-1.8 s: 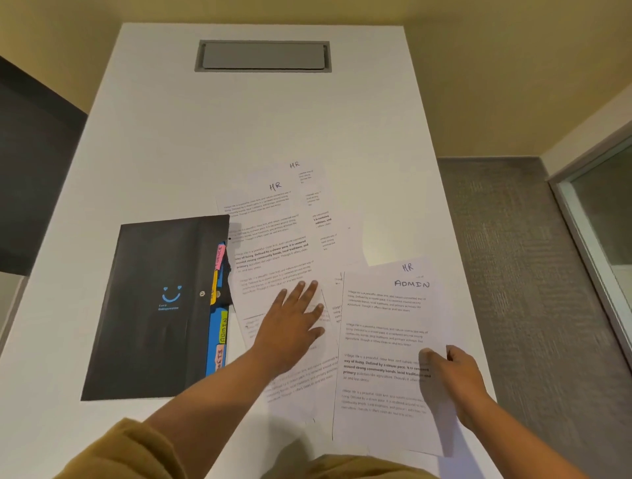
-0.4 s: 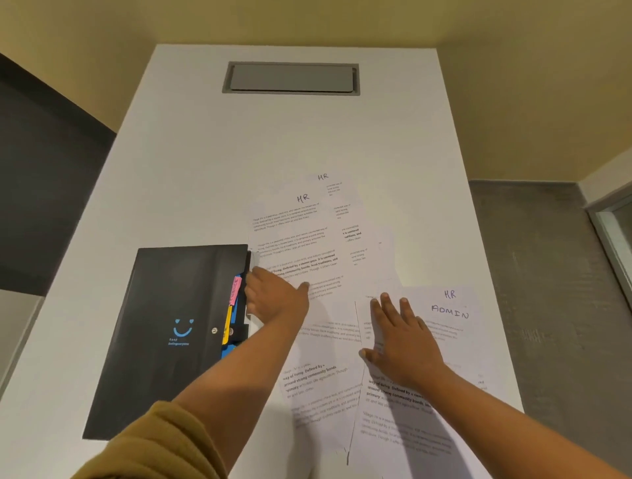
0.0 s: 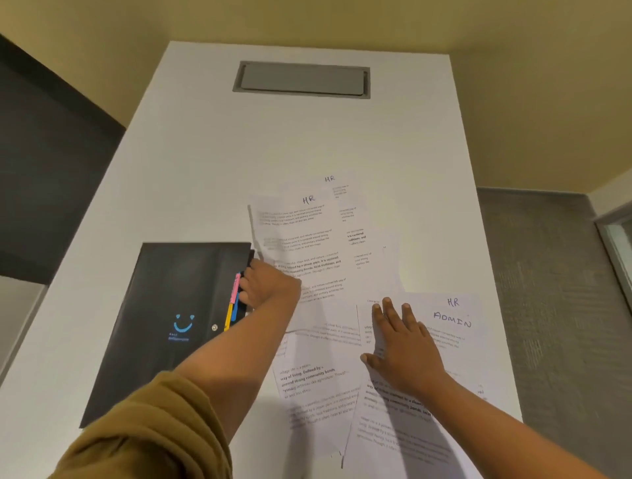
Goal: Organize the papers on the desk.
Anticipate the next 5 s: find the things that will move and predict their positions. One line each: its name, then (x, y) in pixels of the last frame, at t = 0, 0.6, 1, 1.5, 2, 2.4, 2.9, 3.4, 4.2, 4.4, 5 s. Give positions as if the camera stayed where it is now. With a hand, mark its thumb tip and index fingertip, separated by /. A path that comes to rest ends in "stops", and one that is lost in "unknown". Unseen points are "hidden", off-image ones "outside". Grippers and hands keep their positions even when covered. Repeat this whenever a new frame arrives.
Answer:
printed sheet marked HR: (301, 265) (296, 251) (266, 247) (225, 262) (235, 321) (219, 379) hidden hidden hidden hidden hidden
printed sheet marked HR: (348, 232) (348, 232) (340, 230) (332, 231) (407, 259) (301, 413) (280, 443) (258, 383) (268, 400) (259, 401) (260, 412)
printed sheet marked HR: (474, 360) (474, 360) (474, 360) (474, 360) (474, 360) (474, 360) (474, 360) (474, 360) (464, 382) (457, 382) (466, 374)
left hand: (296, 282)/(261, 268) (258, 248)/(263, 244) (231, 262)/(233, 251) (193, 282)/(194, 272) (194, 342)/(198, 330) (238, 399)/(244, 384) (241, 409)/(243, 392) (203, 386)/(219, 372) (223, 402)/(235, 387) (213, 405)/(225, 388) (207, 411)/(221, 396)
right hand: (362, 348)/(378, 299) (364, 277)/(374, 269) (356, 269)/(387, 261) (386, 250)/(384, 261) (462, 324)/(453, 323) (381, 446)/(378, 450) outside (487, 433)/(503, 441) (460, 448)/(484, 464) (461, 450)/(472, 464) outside

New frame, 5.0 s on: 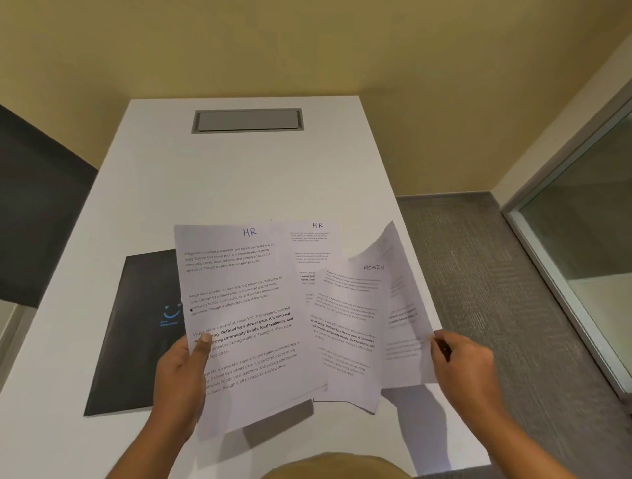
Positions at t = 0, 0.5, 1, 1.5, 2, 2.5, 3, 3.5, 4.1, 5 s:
printed sheet marked HR: (405, 316) (416, 226) (267, 329) (290, 305) (298, 312) (298, 271) (232, 269) (204, 274) (182, 290) (189, 306)
printed sheet marked HR: (312, 259) (312, 259) (312, 259) (312, 259) (312, 259) (312, 259) (312, 259) (299, 248) (292, 156) (288, 313)
left hand: (208, 333)/(217, 326) (210, 333)/(214, 328) (242, 325)/(255, 328) (267, 329)/(259, 313) (277, 312)/(289, 303) (286, 294)/(274, 283) (209, 289)/(211, 288) (190, 298)/(191, 295) (163, 303)/(167, 303) (228, 320)/(234, 319)
right hand: (433, 340)/(430, 345) (474, 275)/(471, 279) (354, 330)/(355, 318) (341, 323)/(337, 310) (338, 325)/(331, 305) (331, 303)/(328, 288) (321, 233)/(323, 240) (317, 250)/(330, 242) (322, 150)/(320, 148) (319, 247)/(318, 238)

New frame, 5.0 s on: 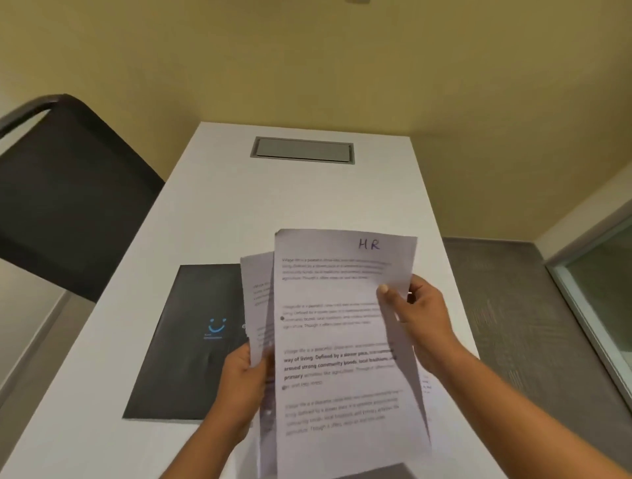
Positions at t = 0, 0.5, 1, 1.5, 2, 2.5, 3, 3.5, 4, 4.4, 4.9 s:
printed sheet marked HR: (346, 351) (353, 365) (431, 379) (505, 400) (526, 403) (508, 396) (489, 399) (450, 382) hidden hidden hidden
printed sheet marked HR: hidden hidden (316, 345) (319, 345) (314, 349) (293, 286) (271, 298) (295, 304) (391, 341) (381, 355) (383, 362)
left hand: (281, 346)/(286, 346) (305, 353)/(306, 337) (314, 375)/(295, 377) (338, 367)/(301, 366) (319, 364)/(315, 369) (286, 322)/(280, 314) (249, 298)/(247, 307) (282, 306)/(278, 299) (345, 339)/(346, 329) (342, 348)/(341, 332) (342, 360)/(336, 342)
right hand: (381, 287)/(380, 277) (386, 314)/(398, 298) (471, 379)/(462, 369) (543, 413)/(542, 402) (569, 415)/(564, 402) (552, 410)/(546, 395) (548, 416)/(517, 395) (490, 392)/(483, 379) (432, 373)/(424, 362) (436, 344)/(417, 358) (395, 370)/(401, 348)

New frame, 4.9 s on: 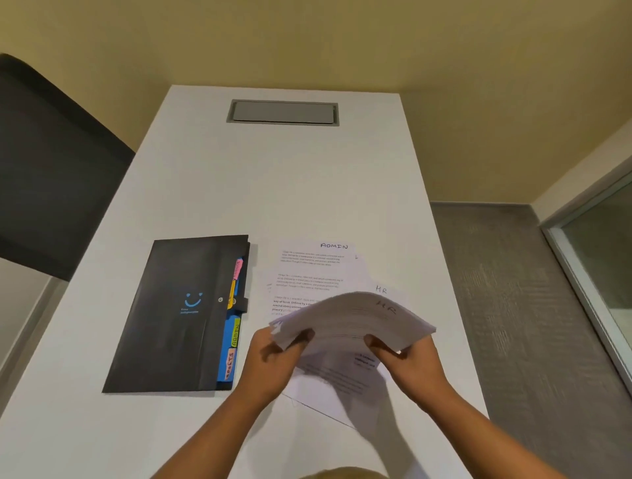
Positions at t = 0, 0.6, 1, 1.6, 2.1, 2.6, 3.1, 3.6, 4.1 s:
printed sheet marked HR: (351, 331) (308, 337) (243, 373) (204, 385) (224, 364) hidden hidden hidden hidden
printed sheet marked HR: (380, 294) (380, 294) (366, 349) (326, 373) (348, 352) (260, 465) (372, 421) (332, 379) (301, 350)
left hand: (311, 330)/(303, 312) (269, 339)/(274, 330) (204, 370)/(212, 364) (162, 379)/(171, 376) (184, 361)/(193, 354) (237, 334)/(278, 335) (301, 344)/(300, 329) (308, 348)/(300, 332) (297, 330)/(292, 320)
right hand: (367, 338)/(373, 316) (378, 322)/(372, 320) (356, 387)/(392, 384) (407, 379)/(400, 383) (447, 395)/(441, 391) (390, 371)/(381, 358) (390, 357)/(382, 356) (369, 357)/(369, 347) (363, 352)/(357, 341)

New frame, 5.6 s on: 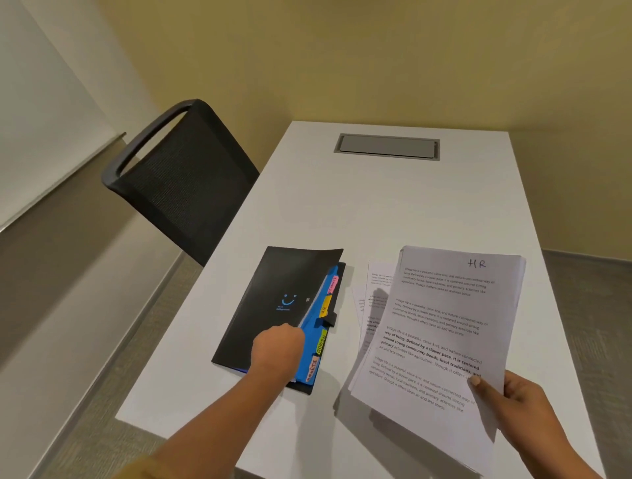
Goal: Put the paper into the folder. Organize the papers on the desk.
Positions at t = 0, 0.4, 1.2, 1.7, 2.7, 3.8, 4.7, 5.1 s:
black expanding folder with smiley: (281, 311) (290, 318) (294, 316) (296, 321) (291, 325) (288, 318) stops
printed sheet marked HR: (444, 346) (416, 306) (334, 318) (318, 310) (323, 314) (315, 308) hidden hidden
printed sheet marked ADMIN: (380, 301) (380, 301) (380, 301) (380, 301) (380, 301) (380, 301) (380, 301) (405, 322)
left hand: (296, 358)/(291, 340) (289, 338)/(284, 346) (310, 352)/(299, 351) (299, 351)/(293, 346) (289, 358)/(286, 355) (288, 348)/(286, 344) (375, 350)/(361, 339) (382, 343)/(365, 338)
right hand: (472, 381)/(462, 377) (444, 328)/(435, 329) (346, 315)/(343, 312) (307, 328)/(321, 311) (311, 333)/(328, 319) (309, 314)/(318, 285) (454, 407)/(458, 373) (451, 415)/(448, 375)

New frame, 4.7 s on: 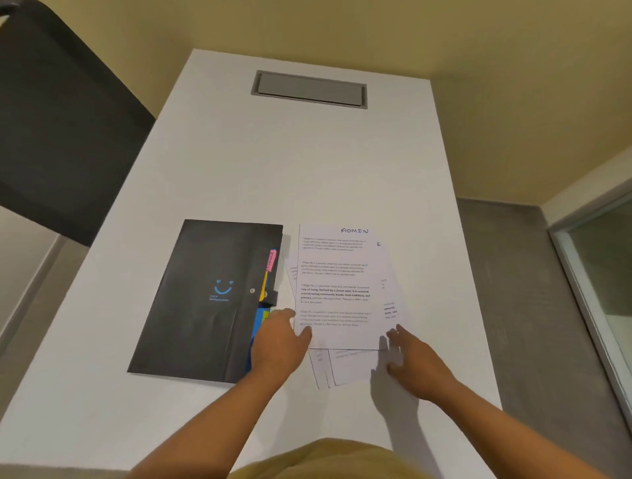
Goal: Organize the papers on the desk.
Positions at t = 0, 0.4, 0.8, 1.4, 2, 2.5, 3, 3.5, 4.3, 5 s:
printed sheet marked ADMIN: (338, 286) (336, 290) (364, 303) (392, 306) (400, 338) (408, 343) (408, 343) (408, 343) (408, 343) (431, 357)
printed sheet marked FINANCE: hidden hidden (344, 281) (344, 281) (344, 281) (344, 281) (344, 281) (354, 278) (356, 283) (361, 303)
printed sheet marked FINANCE: hidden hidden hidden (339, 309) (345, 329) (343, 329) (345, 331) (347, 331) (347, 327) (359, 336)
left hand: (311, 323)/(296, 312) (317, 310)/(300, 308) (363, 348)/(352, 317) (340, 345)/(320, 301) (338, 311)/(309, 304) (327, 313)/(315, 310) (333, 315)/(330, 314) (340, 314)/(331, 321) (299, 283)/(303, 288) (329, 335)/(325, 326)
right hand: (386, 362)/(389, 328) (384, 370)/(381, 332) (396, 362)/(410, 320) (386, 359)/(394, 315) (382, 408)/(378, 355) (384, 410)/(380, 358) (389, 412)/(382, 362) (390, 410)/(382, 361) (391, 414)/(384, 365) (407, 444)/(407, 394)

